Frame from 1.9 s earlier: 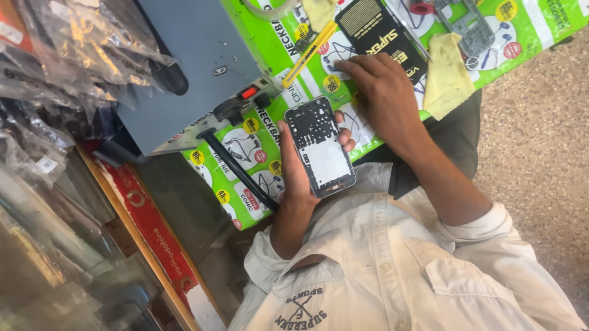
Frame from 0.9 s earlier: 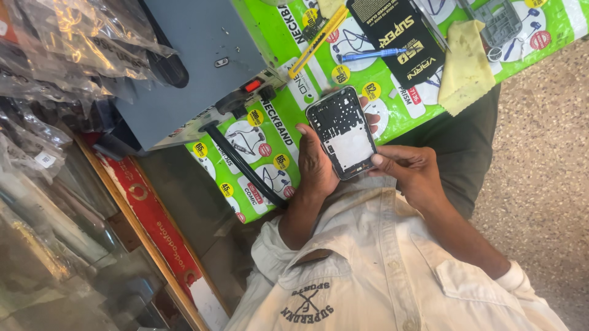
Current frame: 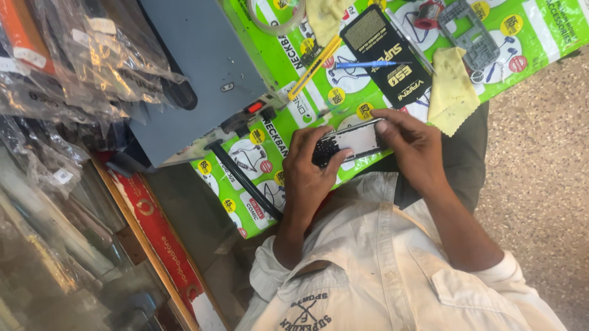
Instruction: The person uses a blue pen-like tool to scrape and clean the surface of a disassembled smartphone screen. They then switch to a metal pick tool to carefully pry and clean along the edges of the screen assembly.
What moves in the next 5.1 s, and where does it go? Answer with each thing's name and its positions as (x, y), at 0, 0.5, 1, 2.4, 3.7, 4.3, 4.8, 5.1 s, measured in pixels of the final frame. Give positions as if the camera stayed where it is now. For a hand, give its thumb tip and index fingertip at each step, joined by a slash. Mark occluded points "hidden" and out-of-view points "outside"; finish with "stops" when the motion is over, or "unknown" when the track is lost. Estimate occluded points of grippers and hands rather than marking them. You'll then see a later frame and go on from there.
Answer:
disassembled smartphone frame: (352, 143) (351, 145) (332, 134) stops
blue pen-like tool with metal tip: (372, 64) (372, 64) (372, 64) (408, 172) (396, 170) (392, 168) (394, 163) (389, 157)
left hand: (351, 149)/(330, 124) (349, 150)/(330, 131) (331, 141)/(305, 129) (371, 159)/(309, 110) (370, 159)/(320, 109) (369, 160)/(319, 109) stops
right hand: (379, 127)/(375, 114) (382, 126)/(375, 119) (394, 91)/(398, 71) (394, 156)/(405, 153) (384, 152)/(398, 158) (382, 156)/(394, 159) (381, 152)/(395, 155) (379, 152)/(391, 155)

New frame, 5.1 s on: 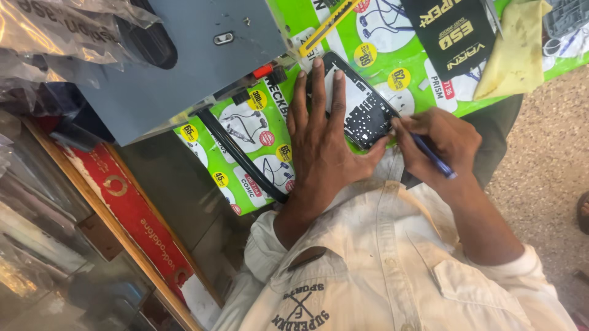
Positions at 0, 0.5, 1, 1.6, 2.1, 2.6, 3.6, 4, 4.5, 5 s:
blue pen-like tool with metal tip: (424, 147) (433, 157) (425, 147) (426, 153) (429, 155) (427, 154) (409, 133) (425, 144) (394, 116) (437, 147)
right hand: (397, 126)/(412, 131) (405, 127)/(422, 137) (396, 124)/(411, 131) (393, 117)/(411, 128) (398, 125)/(413, 134) (401, 128)/(415, 135) (380, 108)/(396, 119) (392, 116)/(409, 123) (366, 93)/(378, 97) (404, 118)/(421, 131)

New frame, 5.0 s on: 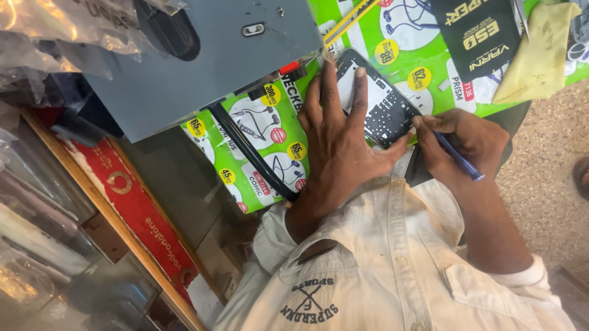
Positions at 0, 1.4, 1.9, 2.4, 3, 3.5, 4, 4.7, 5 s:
disassembled smartphone frame: (374, 99) (368, 98) (368, 99) (372, 99) (369, 98) (376, 96) (393, 112) (396, 102) (396, 103)
blue pen-like tool with metal tip: (448, 148) (435, 138) (431, 137) (463, 126) (416, 140) (492, 144) (449, 145) (392, 144) (390, 145)
left hand: (404, 138)/(361, 70) (402, 135)/(363, 67) (404, 136)/(362, 68) (402, 133)/(362, 65) (402, 129)/(362, 65) (406, 136)/(359, 71) (402, 143)/(370, 82) (377, 136)/(335, 86) (378, 138)/(334, 85)
right hand: (416, 117)/(433, 131) (407, 111)/(422, 118) (404, 112)/(419, 121) (438, 104)/(435, 95) (409, 107)/(419, 95) (501, 99)/(495, 94) (434, 111)/(447, 110) (366, 118)/(382, 120) (366, 121)/(381, 124)

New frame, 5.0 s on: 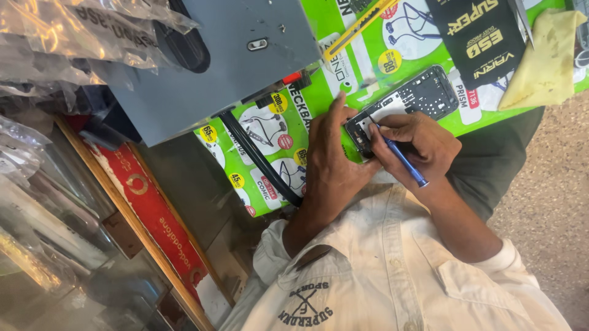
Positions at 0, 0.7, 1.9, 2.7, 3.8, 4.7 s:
left hand: (384, 145)/(340, 94) (367, 137)/(345, 94) (376, 135)/(345, 105) (387, 155)/(366, 105) (383, 151)/(365, 103) (382, 152)/(356, 107)
right hand: (372, 128)/(387, 132) (364, 137)/(375, 136) (369, 127)/(387, 136) (384, 118)/(398, 131) (373, 125)/(385, 132) (385, 113)/(399, 129)

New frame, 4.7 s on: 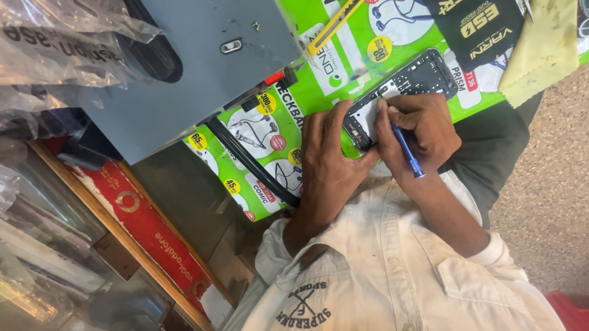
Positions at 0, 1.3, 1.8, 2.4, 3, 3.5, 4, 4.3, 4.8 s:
right hand: (379, 102)/(395, 119) (380, 109)/(395, 122) (373, 115)/(388, 126) (374, 112)/(389, 123) (375, 110)/(392, 124) (379, 109)/(394, 123) (384, 107)/(397, 123) stops

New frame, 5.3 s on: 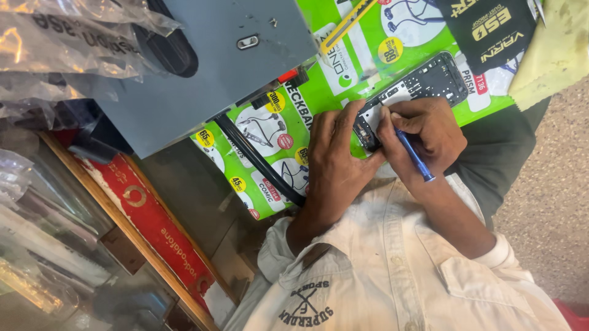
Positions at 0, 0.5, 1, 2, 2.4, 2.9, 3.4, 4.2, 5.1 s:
blue pen-like tool with metal tip: (409, 147) (408, 147) (428, 135) (419, 138) (436, 131) (424, 137) (435, 127) (424, 136) (463, 111)
right hand: (382, 113)/(397, 124) (383, 110)/(398, 123) (402, 96)/(418, 109) (393, 100)/(411, 117) (407, 88)/(425, 106) (393, 103)/(413, 112) (390, 98)/(417, 102) (394, 93)/(416, 107) (411, 79)/(436, 83)

